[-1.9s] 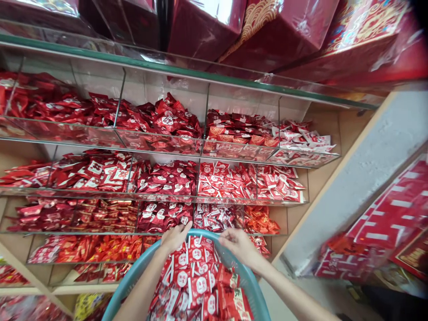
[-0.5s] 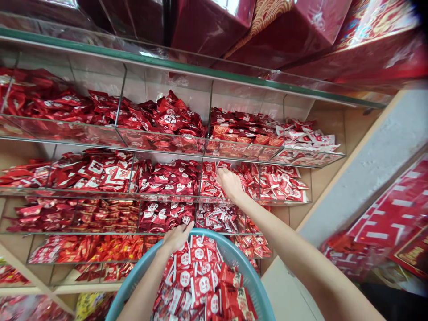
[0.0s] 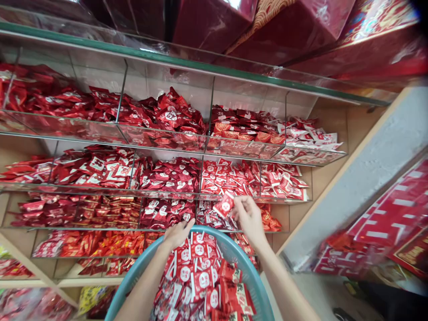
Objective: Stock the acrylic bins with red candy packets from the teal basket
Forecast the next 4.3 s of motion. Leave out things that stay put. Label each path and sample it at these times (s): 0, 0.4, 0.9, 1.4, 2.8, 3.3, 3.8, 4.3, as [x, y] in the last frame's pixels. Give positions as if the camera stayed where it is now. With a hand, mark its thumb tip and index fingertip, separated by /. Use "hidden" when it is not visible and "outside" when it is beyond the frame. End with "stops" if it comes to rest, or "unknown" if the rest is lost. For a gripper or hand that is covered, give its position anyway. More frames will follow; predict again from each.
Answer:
teal plastic basket: [193, 281] [189, 284] [188, 285] [188, 285] [194, 266] [195, 258] [193, 266] [191, 285]
red and white candy packet: [225, 205] [217, 234] [217, 239] [205, 249] hidden hidden hidden hidden
red and white candy packet: hidden hidden hidden hidden hidden hidden [228, 180] [210, 249]
right hand: [237, 199]/[235, 202] [227, 227]/[226, 232] [219, 238]/[221, 238] [208, 252]/[206, 252] [223, 202]/[221, 206] [217, 171]/[217, 177] [231, 172]/[231, 175] [220, 247]/[220, 251]

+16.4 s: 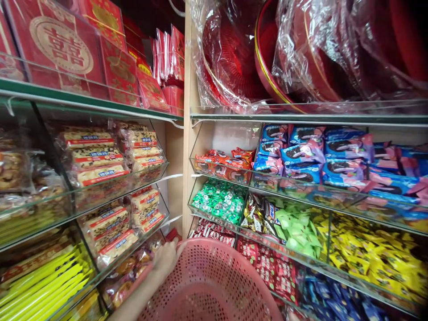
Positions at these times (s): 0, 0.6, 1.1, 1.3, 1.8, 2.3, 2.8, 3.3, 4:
pink perforated plastic basket: [209, 292] [213, 285] [211, 281] [209, 285] [212, 294] [210, 305] [212, 306] [209, 285] [212, 276]
small green wrapped candy: hidden hidden hidden hidden [198, 264] [197, 271] [201, 280] [202, 273] [202, 273]
left hand: [185, 243]/[178, 244] [190, 236]/[182, 239] [194, 231]/[186, 233] [194, 230]/[187, 232] [198, 233]/[189, 234] [197, 240]/[189, 243] [196, 242]/[188, 244] [195, 240]/[189, 242] [195, 237]/[188, 242]

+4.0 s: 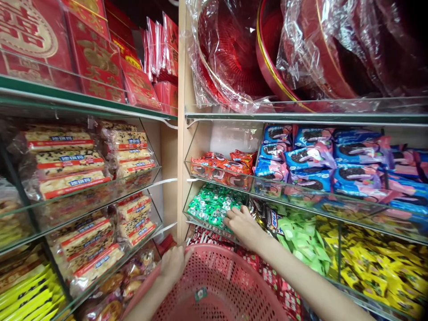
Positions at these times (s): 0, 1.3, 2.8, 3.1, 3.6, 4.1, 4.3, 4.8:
pink perforated plastic basket: [209, 294] [208, 314] outside [211, 320] [211, 314] outside outside outside
small green wrapped candy: hidden hidden hidden hidden hidden [200, 284] [202, 291] [207, 300]
right hand: [232, 226]/[228, 228] [211, 293]/[206, 294] [208, 277]/[196, 271] [219, 221]/[216, 221] [219, 219]/[220, 220] [204, 278]/[202, 282] [209, 286]/[206, 287] [211, 287]/[209, 284]

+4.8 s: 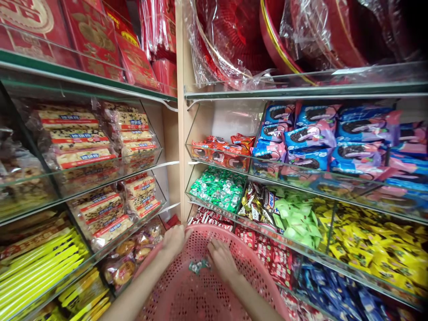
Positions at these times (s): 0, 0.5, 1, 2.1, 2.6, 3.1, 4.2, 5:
pink perforated plastic basket: [208, 282] [212, 279] [212, 266] [211, 281] [213, 281] [209, 269] [210, 256] [206, 256]
small green wrapped candy: hidden hidden hidden [195, 238] [206, 260] hidden hidden hidden
right hand: [210, 255]/[208, 253] [218, 208]/[214, 206] [213, 193]/[210, 193] [198, 235]/[195, 238] [208, 251]/[205, 250] [202, 223]/[200, 223] [224, 190]/[222, 193] [206, 251]/[204, 251]

